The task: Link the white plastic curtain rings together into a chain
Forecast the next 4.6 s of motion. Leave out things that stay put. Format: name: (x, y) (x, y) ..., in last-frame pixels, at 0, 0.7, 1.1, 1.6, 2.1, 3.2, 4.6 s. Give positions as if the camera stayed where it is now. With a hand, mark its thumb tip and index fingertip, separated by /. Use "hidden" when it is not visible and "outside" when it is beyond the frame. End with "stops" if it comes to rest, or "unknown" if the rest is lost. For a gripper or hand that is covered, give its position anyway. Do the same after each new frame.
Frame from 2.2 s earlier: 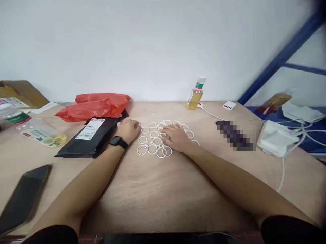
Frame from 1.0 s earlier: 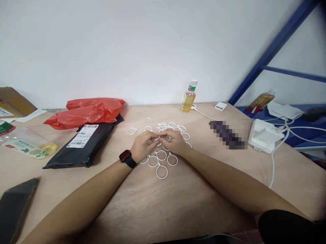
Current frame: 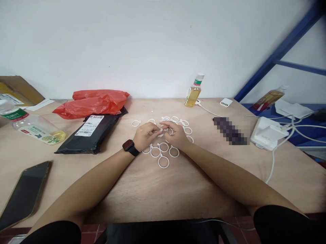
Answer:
white plastic curtain ring: (161, 132) (144, 126) (134, 122) stops
white plastic curtain ring: hidden (163, 133) (159, 133) (160, 132) (163, 132) hidden (139, 126)
left hand: (161, 131)/(159, 131) (152, 126)/(152, 126) (155, 130)/(156, 132) (161, 131)/(160, 134) (164, 135)/(162, 136) (152, 129)/(150, 126) (164, 136)/(163, 136)
right hand: (165, 131)/(159, 125) (162, 131)/(158, 129) (163, 131)/(156, 130) (163, 132)/(158, 131) (165, 133)/(162, 133) (163, 136)/(161, 134) (167, 134)/(165, 135)

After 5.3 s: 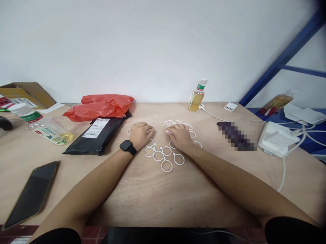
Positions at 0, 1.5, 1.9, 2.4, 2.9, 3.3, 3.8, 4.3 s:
white plastic curtain ring: (169, 133) (166, 136) (167, 137) (155, 132) (146, 129) hidden hidden hidden
white plastic curtain ring: hidden hidden hidden hidden (168, 125) (165, 126) (163, 138) (165, 138)
left hand: (155, 130)/(152, 130) (165, 136)/(164, 135) (167, 138)/(165, 137) (153, 132)/(153, 132) (151, 129)/(146, 126) (157, 130)/(157, 123) (164, 135)/(163, 136) (166, 138)/(163, 137)
right hand: (168, 133)/(165, 131) (168, 135)/(163, 137) (171, 135)/(166, 139) (171, 135)/(168, 134) (169, 130)/(166, 131) (167, 132)/(163, 129) (166, 136)/(163, 138) (169, 137)/(165, 140)

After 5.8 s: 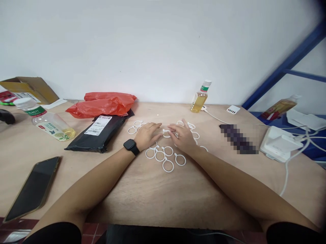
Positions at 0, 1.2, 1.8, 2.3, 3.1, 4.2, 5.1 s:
white plastic curtain ring: (167, 134) (167, 137) (152, 130) hidden hidden hidden hidden
white plastic curtain ring: hidden hidden hidden (174, 134) (163, 137) (153, 130) hidden
white plastic curtain ring: hidden hidden hidden hidden hidden (176, 132) (165, 137)
left hand: (163, 135)/(163, 126) (165, 133)/(161, 139) (151, 126)/(149, 126) (159, 132)/(160, 129) (164, 135)/(164, 134) (149, 125)/(149, 127) (165, 138)/(161, 138)
right hand: (169, 132)/(166, 128) (169, 133)/(171, 140) (177, 130)/(177, 130) (176, 130)/(172, 130) (164, 137)/(164, 133) (178, 129)/(176, 131) (164, 135)/(168, 139)

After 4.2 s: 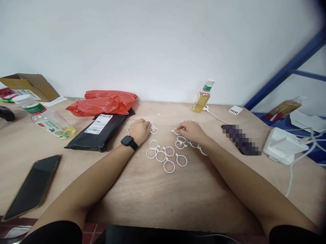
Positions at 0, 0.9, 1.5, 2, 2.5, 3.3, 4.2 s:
white plastic curtain ring: (177, 131) (166, 136) (165, 134) (155, 125) hidden hidden hidden
white plastic curtain ring: hidden hidden hidden hidden (165, 140) (165, 136) (168, 134)
left hand: (150, 124)/(149, 126) (166, 137)/(162, 138) (163, 131)/(162, 136) (158, 128)/(155, 128) (161, 132)/(163, 131) (167, 137)/(163, 138) (166, 133)/(166, 132)
right hand: (179, 129)/(178, 130) (166, 134)/(169, 139) (171, 130)/(171, 137) (163, 144)/(156, 144) (165, 141)/(162, 141) (167, 133)/(171, 139) (171, 132)/(170, 139)

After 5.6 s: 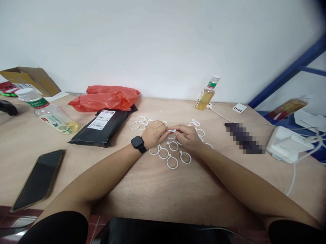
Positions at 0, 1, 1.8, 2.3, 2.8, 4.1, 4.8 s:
white plastic curtain ring: (172, 134) (173, 132) (164, 124) hidden hidden hidden hidden
left hand: (171, 132)/(167, 132) (174, 135)/(171, 136) (163, 125)/(162, 122) (168, 133)/(168, 134) (170, 135)/(168, 137) (170, 130)/(169, 126) (170, 131)/(168, 131)
right hand: (174, 132)/(168, 130) (179, 132)/(172, 134) (173, 131)/(171, 132) (172, 132)/(168, 128) (175, 134)/(172, 137) (173, 131)/(168, 129) (172, 131)/(168, 132)

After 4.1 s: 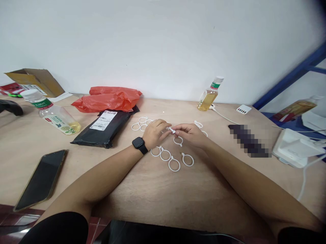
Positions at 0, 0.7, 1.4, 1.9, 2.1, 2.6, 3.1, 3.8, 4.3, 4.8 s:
white plastic curtain ring: (172, 130) (172, 135) (174, 133) (174, 133) (174, 134) (175, 134) (175, 132) (157, 124) hidden hidden
white plastic curtain ring: (178, 140) (178, 140) (178, 140) (178, 140) (178, 140) (178, 140) (178, 140) (175, 139) (172, 134) (173, 132)
left hand: (172, 131)/(171, 127) (172, 133)/(170, 132) (173, 133)/(172, 128) (175, 134)/(174, 128) (176, 135)/(175, 128) (176, 136)/(177, 128) (175, 134)/(176, 126) (160, 122)/(160, 121) (170, 133)/(174, 129) (172, 132)/(171, 127)
right hand: (175, 132)/(170, 130) (174, 132)/(171, 134) (176, 133)/(171, 135) (178, 133)/(173, 136) (179, 133)/(174, 137) (179, 133)/(171, 134) (178, 132)/(170, 129) (179, 142)/(175, 142) (175, 130)/(172, 132) (176, 129)/(174, 129)

